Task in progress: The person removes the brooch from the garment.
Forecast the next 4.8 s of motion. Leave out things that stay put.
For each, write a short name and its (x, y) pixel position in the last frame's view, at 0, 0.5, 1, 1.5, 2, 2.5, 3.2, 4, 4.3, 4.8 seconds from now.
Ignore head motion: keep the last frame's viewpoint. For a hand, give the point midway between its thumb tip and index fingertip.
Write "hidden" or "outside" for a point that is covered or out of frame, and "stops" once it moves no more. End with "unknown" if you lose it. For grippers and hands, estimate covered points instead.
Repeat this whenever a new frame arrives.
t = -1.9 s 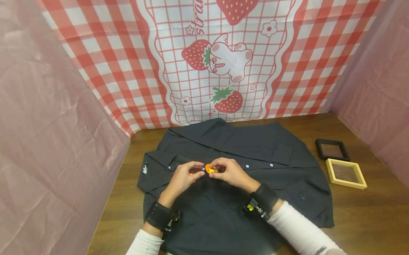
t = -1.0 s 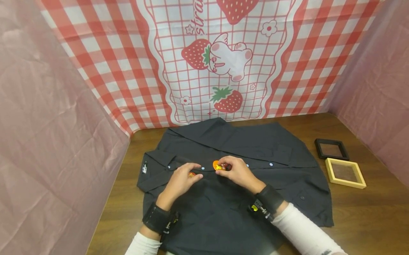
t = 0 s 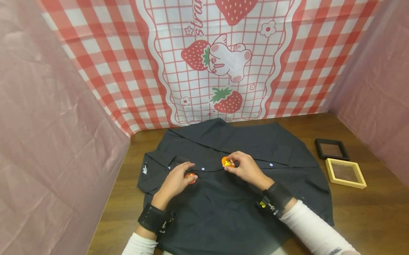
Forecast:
orange round badge: (228, 162) (229, 161) (233, 158) (237, 158) (240, 155) (245, 153) (252, 151) (265, 148) (271, 149) (275, 148)
right hand: (228, 164) (230, 163) (233, 160) (237, 158) (240, 156) (246, 154) (252, 152) (266, 150) (271, 150) (276, 150)

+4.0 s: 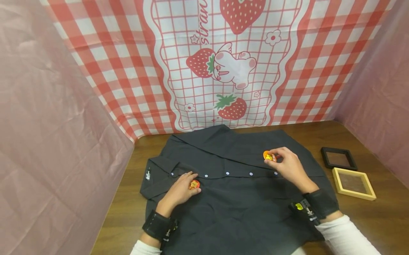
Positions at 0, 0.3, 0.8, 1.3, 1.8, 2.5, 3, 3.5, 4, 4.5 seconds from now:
orange round badge: (269, 156) (275, 156) (280, 156) (287, 156) (295, 153) (308, 153) (315, 154) (322, 154) (327, 156) (332, 157)
right hand: (270, 158) (276, 158) (281, 158) (287, 157) (295, 155) (308, 155) (315, 155) (322, 155) (327, 157) (332, 157)

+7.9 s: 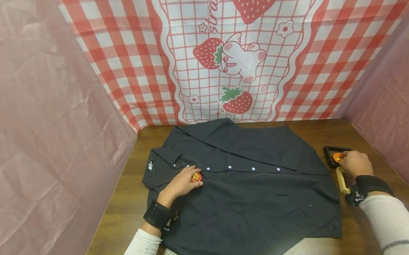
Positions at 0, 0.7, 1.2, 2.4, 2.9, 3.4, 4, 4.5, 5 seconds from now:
right hand: (344, 160) (344, 154) (338, 149) (324, 147) (319, 145) (313, 145) (303, 146) (296, 146) (289, 149)

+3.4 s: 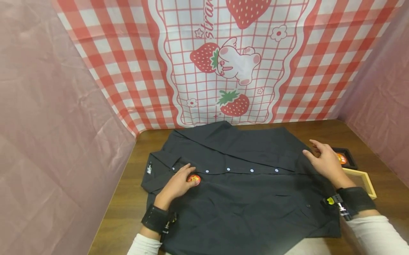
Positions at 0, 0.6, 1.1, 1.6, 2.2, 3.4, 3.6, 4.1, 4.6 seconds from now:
right hand: (309, 145) (299, 146) (292, 146) (286, 150) (277, 151) (262, 156) (260, 156) (256, 157) (250, 159)

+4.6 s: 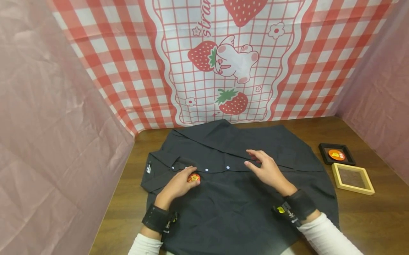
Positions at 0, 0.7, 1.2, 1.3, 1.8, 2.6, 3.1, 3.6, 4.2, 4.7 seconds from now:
left hand: (202, 175) (202, 174) (202, 175) (202, 175) (200, 177) (198, 181) stops
right hand: (249, 157) (238, 160) (229, 162) (226, 162) (222, 164) (214, 169) (210, 172) (203, 176) (200, 179) (201, 183)

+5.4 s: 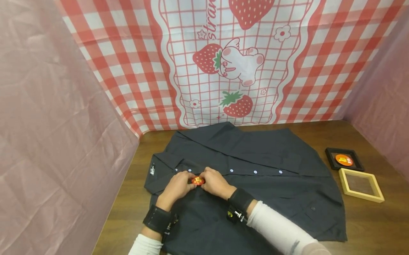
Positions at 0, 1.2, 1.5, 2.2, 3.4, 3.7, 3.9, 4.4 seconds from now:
red round badge with yellow star: (197, 181) (199, 179) (198, 178) (198, 176) (197, 173) stops
left hand: (200, 181) (199, 177) (199, 176) (199, 174) stops

